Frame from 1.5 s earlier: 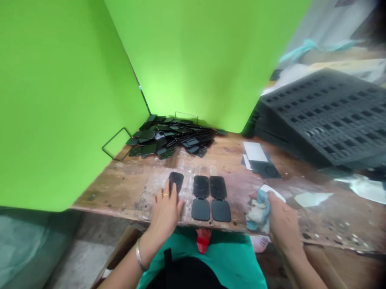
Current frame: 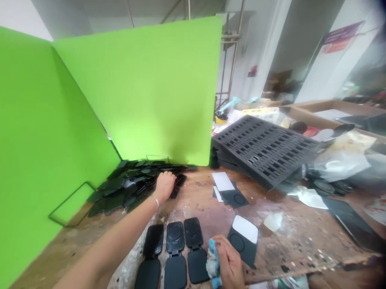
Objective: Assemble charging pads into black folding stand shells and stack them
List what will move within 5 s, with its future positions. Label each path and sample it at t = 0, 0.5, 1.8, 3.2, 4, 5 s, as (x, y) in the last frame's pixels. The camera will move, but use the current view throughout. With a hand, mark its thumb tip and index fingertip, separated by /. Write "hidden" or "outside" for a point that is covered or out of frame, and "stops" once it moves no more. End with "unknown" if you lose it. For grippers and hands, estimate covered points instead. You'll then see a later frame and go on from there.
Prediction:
black folding stand shell: (179, 185) (169, 196) (203, 263) (128, 276) (132, 255) (132, 255)
black folding stand shell: hidden hidden hidden hidden (180, 183) (188, 194)
blue and white wiping cloth: (213, 262) (212, 265) (201, 224) (218, 264) (216, 257) (218, 260)
left hand: (175, 176)/(175, 181) (158, 188)/(165, 195) outside/(204, 243) (148, 223)/(146, 215) (184, 194)/(178, 193) (192, 201)/(189, 194)
right hand: (218, 242)/(211, 255) (219, 243)/(210, 249) (207, 216)/(210, 231) (221, 244)/(217, 244) (217, 239)/(212, 242) (218, 239)/(213, 239)

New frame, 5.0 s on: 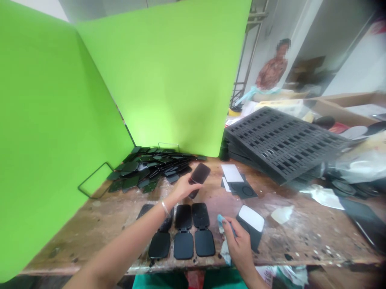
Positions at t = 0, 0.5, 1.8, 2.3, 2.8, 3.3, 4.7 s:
black folding stand shell: (198, 180) (202, 249) (130, 221) (136, 218) (139, 214) (132, 232) (132, 232)
blue and white wiping cloth: (224, 238) (201, 219) (243, 261) (355, 254) (327, 231) (345, 248) (345, 248)
small white glue bottle: (282, 214) (282, 214) (282, 214) (282, 214) (282, 214) (288, 211) (213, 199)
left hand: (201, 187)/(198, 181) (220, 244)/(222, 232) (130, 223)/(127, 215) (138, 219)/(137, 209) (143, 216)/(143, 207) (176, 232)/(177, 216) (212, 247)/(211, 227)
right hand: (224, 222)/(219, 222) (203, 223)/(195, 208) (231, 255)/(231, 248) (330, 241)/(336, 237) (315, 226)/(314, 221) (281, 213)/(287, 214) (215, 197)/(217, 199)

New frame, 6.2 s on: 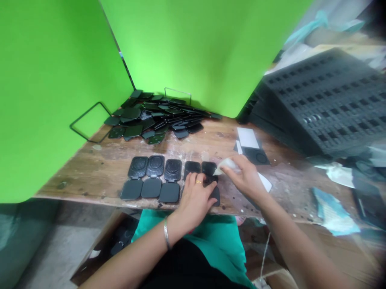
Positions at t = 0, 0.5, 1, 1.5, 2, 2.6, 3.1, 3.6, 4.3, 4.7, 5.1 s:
small white glue bottle: (226, 165) (217, 155) (216, 157) (206, 155) (198, 162) (205, 155) (189, 153) (187, 153) (177, 152) (180, 150) (169, 149)
left hand: (215, 200)/(216, 182) (215, 200)/(217, 183) (194, 193)/(194, 177) (193, 197)/(193, 183) (194, 198)/(194, 182) (194, 199)/(194, 183) (173, 195)/(173, 182) (176, 195)/(174, 183) (177, 195)/(175, 183) (158, 191)/(158, 178) (158, 193)/(159, 182)
right hand: (223, 166)/(225, 167) (215, 155)/(219, 158) (216, 155)/(216, 157) (205, 154)/(209, 158) (194, 162)/(198, 166) (203, 155)/(209, 159) (186, 151)/(189, 153) (183, 154)/(188, 157) (173, 153)/(179, 156) (176, 147)/(180, 149) (164, 147)/(169, 149)

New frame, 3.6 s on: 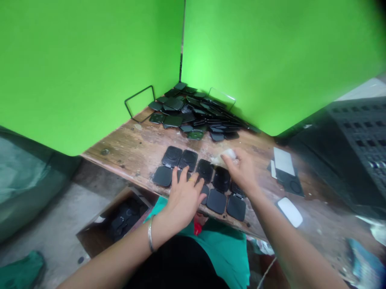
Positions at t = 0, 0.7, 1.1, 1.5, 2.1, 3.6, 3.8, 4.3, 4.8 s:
small white glue bottle: (226, 156) (216, 152) (220, 151) (208, 146) (202, 154) (186, 141) (188, 146) (175, 141) (203, 142)
left hand: (205, 193)/(204, 181) (205, 193)/(204, 182) (188, 184)/(190, 171) (187, 186)/(189, 175) (188, 185)/(190, 174) (171, 179)/(172, 168) (171, 179)/(172, 168) (171, 179)/(171, 167) (167, 176)/(170, 167)
right hand: (224, 155)/(227, 160) (215, 152)/(218, 156) (220, 147)/(220, 150) (207, 143)/(208, 147) (199, 153)/(202, 157) (184, 140)/(187, 142) (186, 144)/(190, 147) (173, 142)/(176, 143) (204, 138)/(206, 134)

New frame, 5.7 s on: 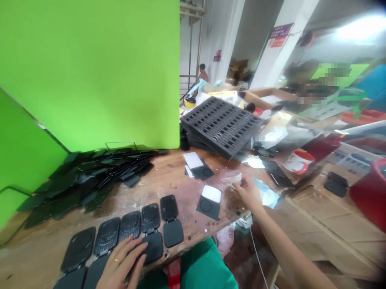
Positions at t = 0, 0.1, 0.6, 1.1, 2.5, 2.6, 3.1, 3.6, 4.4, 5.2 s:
thin silver magnet ring: hidden hidden hidden hidden (170, 195) (167, 198) (168, 206) stops
thin silver magnet ring: hidden hidden hidden hidden hidden hidden hidden hidden (185, 160) (151, 216)
right hand: (234, 183)/(238, 179) (234, 184)/(237, 180) (235, 140)/(232, 141) (221, 135)/(220, 135) (174, 196)/(177, 199) (173, 201)/(173, 205) (174, 214)/(172, 216) (222, 135)/(219, 138) (186, 161)/(188, 159) (157, 222)/(157, 226)

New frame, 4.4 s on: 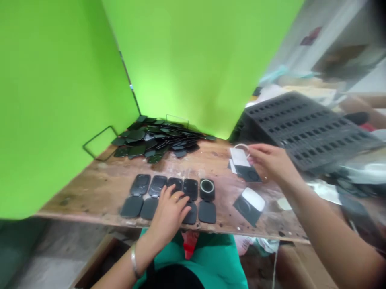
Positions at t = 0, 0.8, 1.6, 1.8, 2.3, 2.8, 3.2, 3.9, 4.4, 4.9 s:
thin silver magnet ring: (241, 151) (189, 186) stops
thin silver magnet ring: hidden hidden hidden hidden hidden (294, 132) (211, 172) (172, 185) stops
left hand: (186, 206)/(189, 199) (188, 210)/(190, 202) (185, 206)/(187, 198) (185, 206)/(187, 198) (184, 206)/(187, 199) (184, 206)/(188, 199) (177, 208)/(179, 194) (174, 209)/(174, 198) (172, 208)/(173, 198) (169, 202)/(171, 192)
right hand: (245, 151)/(245, 151) (195, 193)/(194, 196) (290, 141)/(287, 143) (287, 142)/(285, 143) (284, 140)/(285, 141) (302, 132)/(297, 132) (217, 171)/(219, 174) (178, 190)/(177, 195) (189, 186)/(189, 188) (281, 141)/(280, 142)

